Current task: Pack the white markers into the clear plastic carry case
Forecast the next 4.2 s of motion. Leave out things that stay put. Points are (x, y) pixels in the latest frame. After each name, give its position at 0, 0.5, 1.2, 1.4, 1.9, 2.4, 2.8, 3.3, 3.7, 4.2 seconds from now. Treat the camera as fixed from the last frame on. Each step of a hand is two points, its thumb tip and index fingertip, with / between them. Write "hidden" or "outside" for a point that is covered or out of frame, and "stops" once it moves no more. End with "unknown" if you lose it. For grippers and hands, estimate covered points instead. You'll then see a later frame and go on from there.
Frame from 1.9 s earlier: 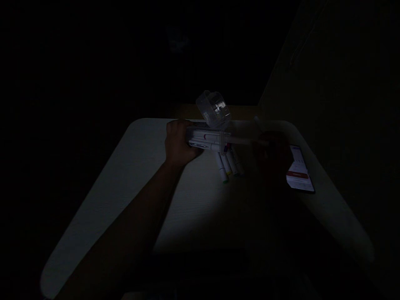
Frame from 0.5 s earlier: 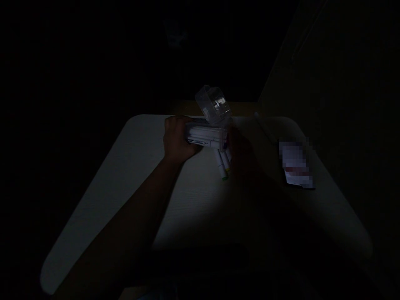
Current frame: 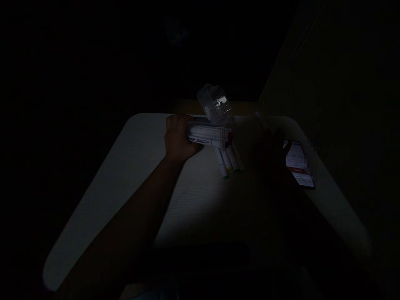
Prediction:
white marker: (264, 124) (265, 125) (250, 135) (249, 133) (252, 123) (266, 128) (258, 137) (231, 141) (228, 139) (212, 137)
right hand: (257, 144)/(269, 130) (257, 147)/(261, 140) (258, 145)/(255, 146) (256, 144)/(252, 143) (269, 132)/(265, 126) (315, 127)/(305, 121) (298, 130)/(279, 126) (255, 140)/(242, 137) (247, 141)/(245, 132) (235, 150)/(227, 131)

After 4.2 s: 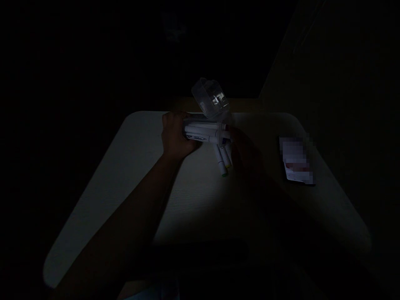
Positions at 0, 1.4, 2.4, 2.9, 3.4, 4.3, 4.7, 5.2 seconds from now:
white marker with blue cap: hidden (236, 145) (265, 128) (260, 123) (244, 122) (220, 122) (212, 121) hidden
right hand: (234, 147)/(225, 128) (236, 151)/(237, 147) (303, 122)/(313, 108) (307, 125)/(308, 109) unknown

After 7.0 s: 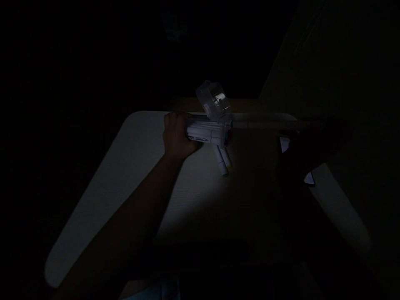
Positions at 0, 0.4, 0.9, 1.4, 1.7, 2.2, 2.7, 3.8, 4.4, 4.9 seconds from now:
white marker with dark green cap: hidden (262, 123) (226, 126) (210, 124) hidden hidden hidden hidden hidden hidden
white marker with yellow cap: (226, 157) (226, 157) (226, 157) (226, 157) (226, 157) (225, 155) (239, 138) (263, 125) (224, 128) hidden

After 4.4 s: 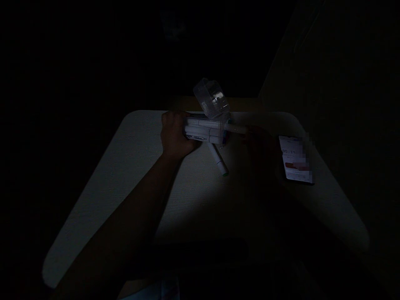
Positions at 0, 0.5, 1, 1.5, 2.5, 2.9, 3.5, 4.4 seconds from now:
white marker with light green cap: (218, 158) (218, 158) (217, 156) (225, 149) (248, 132) (261, 123) (227, 128) (206, 122)
right hand: (248, 134)/(245, 128) (232, 148)/(224, 130) (217, 161)/(229, 166) (232, 156)/(236, 158) unknown

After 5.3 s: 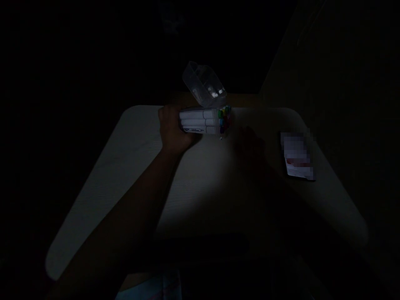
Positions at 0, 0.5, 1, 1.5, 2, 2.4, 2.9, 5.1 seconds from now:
clear plastic carry case: (200, 120) (201, 116) (203, 111) (205, 113) (209, 116) stops
right hand: (237, 143)/(239, 128) (236, 143)/(238, 128) (236, 144)/(238, 128) (236, 143)/(237, 128) (236, 143)/(236, 129) (236, 142)/(235, 128) (236, 143)/(235, 129) (223, 89)/(219, 63)

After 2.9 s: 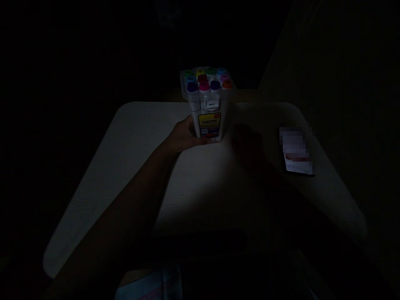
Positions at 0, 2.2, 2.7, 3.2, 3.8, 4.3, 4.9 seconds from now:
right hand: (234, 139)/(234, 125) (220, 82)/(215, 55) unknown

